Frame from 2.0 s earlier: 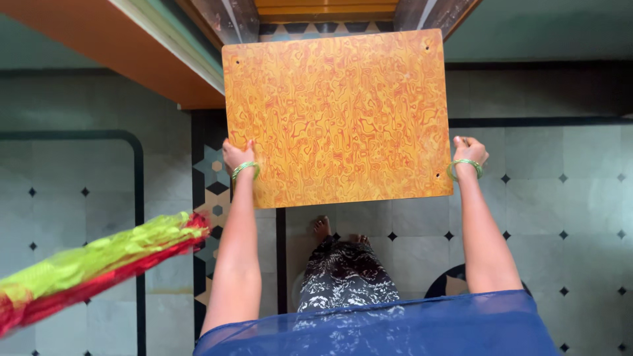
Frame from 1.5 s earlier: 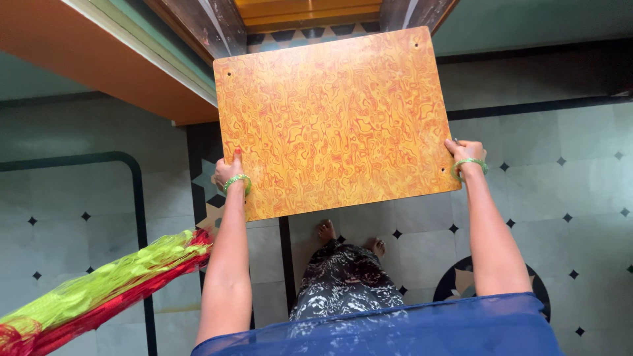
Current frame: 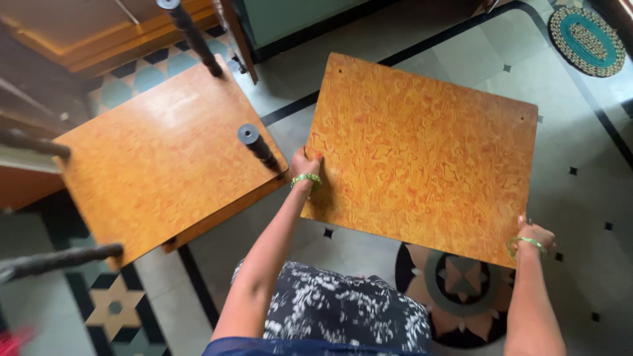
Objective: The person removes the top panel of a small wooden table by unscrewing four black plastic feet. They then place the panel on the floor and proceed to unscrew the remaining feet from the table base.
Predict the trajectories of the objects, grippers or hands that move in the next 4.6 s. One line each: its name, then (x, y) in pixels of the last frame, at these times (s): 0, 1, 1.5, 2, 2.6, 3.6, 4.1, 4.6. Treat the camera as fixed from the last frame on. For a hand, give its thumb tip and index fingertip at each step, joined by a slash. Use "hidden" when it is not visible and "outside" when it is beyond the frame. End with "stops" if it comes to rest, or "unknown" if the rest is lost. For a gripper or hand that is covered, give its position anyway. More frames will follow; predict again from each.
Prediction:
orange wooden top panel: (423, 158) (370, 171) (368, 169) (367, 168) (378, 153) (385, 146) stops
left hand: (320, 154)/(309, 147) (312, 170)/(304, 165) (315, 174)/(303, 168) (321, 176)/(307, 160) (336, 179)/(326, 155) (335, 164)/(332, 154) (338, 172)/(338, 161) (288, 167)/(283, 143)
right hand: (516, 209)/(521, 221) (432, 198)/(436, 206) (423, 195)/(429, 200) (421, 198)/(424, 202) (418, 203)/(423, 208) (354, 197)/(356, 191) (375, 158)/(376, 156) (308, 129)/(319, 123)

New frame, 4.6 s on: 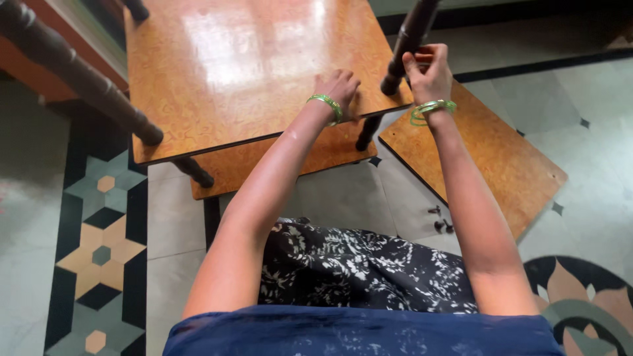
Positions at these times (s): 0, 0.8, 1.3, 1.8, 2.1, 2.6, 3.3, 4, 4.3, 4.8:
black upper leg segment: (425, 8) (425, 8) outside outside outside outside outside outside outside outside
left hand: (356, 120)/(357, 84) (374, 56)/(385, 7) (395, 66)/(393, 57) (390, 76)/(386, 69) (399, 54)/(395, 36) (402, 51)/(392, 42) (403, 47)/(392, 36) (404, 47)/(394, 34) stops
right hand: (407, 54)/(423, 50) (379, 51)/(376, 41) outside outside outside outside outside outside outside outside

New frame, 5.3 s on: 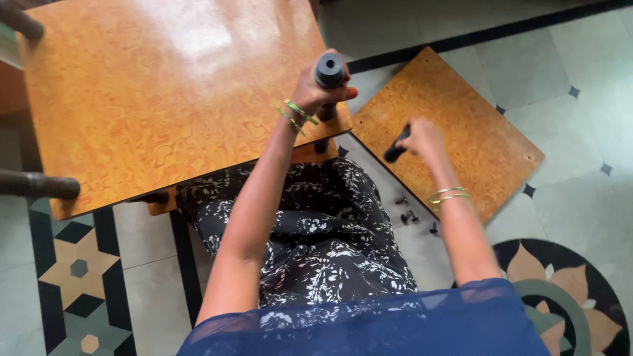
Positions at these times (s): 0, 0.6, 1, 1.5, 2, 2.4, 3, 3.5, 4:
black upper leg segment: (400, 144) (387, 195) stops
short black leg connector: (330, 69) (330, 69) (336, 85) (345, 80) (346, 74) (347, 71) (335, 74) (331, 84) (390, 64)
left hand: (355, 95)/(341, 78) (363, 119)/(350, 103) (356, 107)/(350, 91) (370, 95)/(363, 73) (362, 98)/(366, 74) (366, 92)/(363, 70) (364, 90)/(358, 74) (358, 93)/(351, 73) (353, 78)/(335, 68)
right hand: (398, 145)/(408, 130) (387, 171)/(396, 149) (326, 88)/(354, 68) (349, 92)/(341, 74) (336, 90)/(345, 62) (342, 87)/(348, 61) (335, 88)/(334, 70) (326, 81)/(324, 69) (386, 62)/(392, 50)

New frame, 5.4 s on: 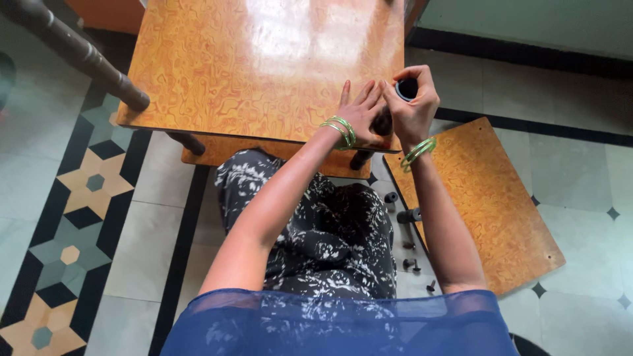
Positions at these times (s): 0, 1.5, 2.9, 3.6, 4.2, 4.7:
black lower leg segment: (395, 105) (401, 123) (395, 126) (393, 132) (394, 133) (412, 82)
left hand: (381, 145)/(387, 93) (387, 160)/(396, 104) (381, 162)/(391, 108) (381, 164)/(391, 108) (382, 165)/(391, 110) (404, 98)/(405, 93)
right hand: (385, 80)/(399, 79) (392, 122)/(406, 88) (406, 126)/(393, 107) (391, 115)/(407, 98) (397, 123)/(405, 109) (426, 74)/(434, 67)

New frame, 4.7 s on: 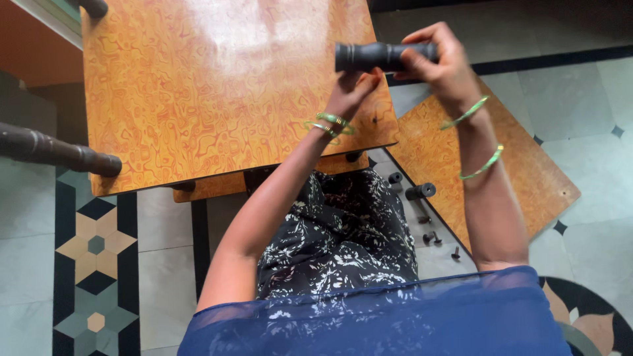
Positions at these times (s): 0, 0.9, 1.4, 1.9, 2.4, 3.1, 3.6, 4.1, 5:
black lower leg segment: (386, 56) (383, 150) (379, 167) (384, 163) stops
left hand: (381, 76)/(380, 70) (345, 96)/(336, 60) (359, 96)/(344, 57) (360, 102)/(352, 71) (338, 54)/(330, 36) outside outside stops
right hand: (402, 51)/(408, 40) (386, 147)/(390, 137) (376, 168)/(384, 150) (371, 89)/(369, 82) (365, 94)/(364, 86) (353, 13)/(353, 4) outside outside outside

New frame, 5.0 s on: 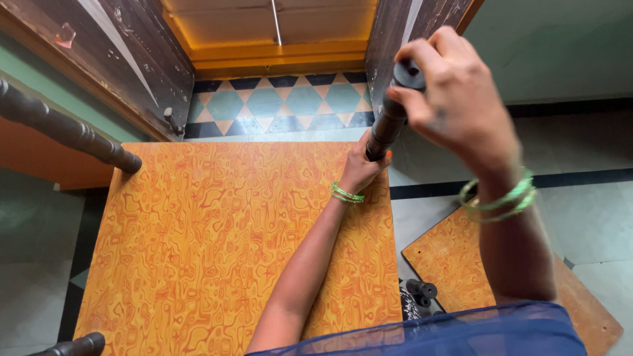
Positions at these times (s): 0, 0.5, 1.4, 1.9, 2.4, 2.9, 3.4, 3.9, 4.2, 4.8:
black upper leg segment: (403, 89) (412, 88) (413, 89) (413, 85) (451, 59) (426, 169) (408, 225) (406, 227) (412, 224) (412, 224)
left hand: (391, 154)/(381, 138) (395, 155)/(385, 139) (395, 158)/(386, 139) (394, 158)/(385, 139) (397, 161)/(388, 146) (396, 152)/(389, 129) (400, 151)/(391, 130) (398, 147)/(388, 128) stops
right hand: (388, 89)/(400, 55) (378, 81)/(416, 65) (371, 109)/(426, 92) (381, 119)/(418, 73) (421, 107)/(429, 77) (426, 172)/(439, 165) (410, 222)/(414, 212) (404, 227)/(417, 208) (426, 129)/(427, 127) (377, 114)/(391, 103)

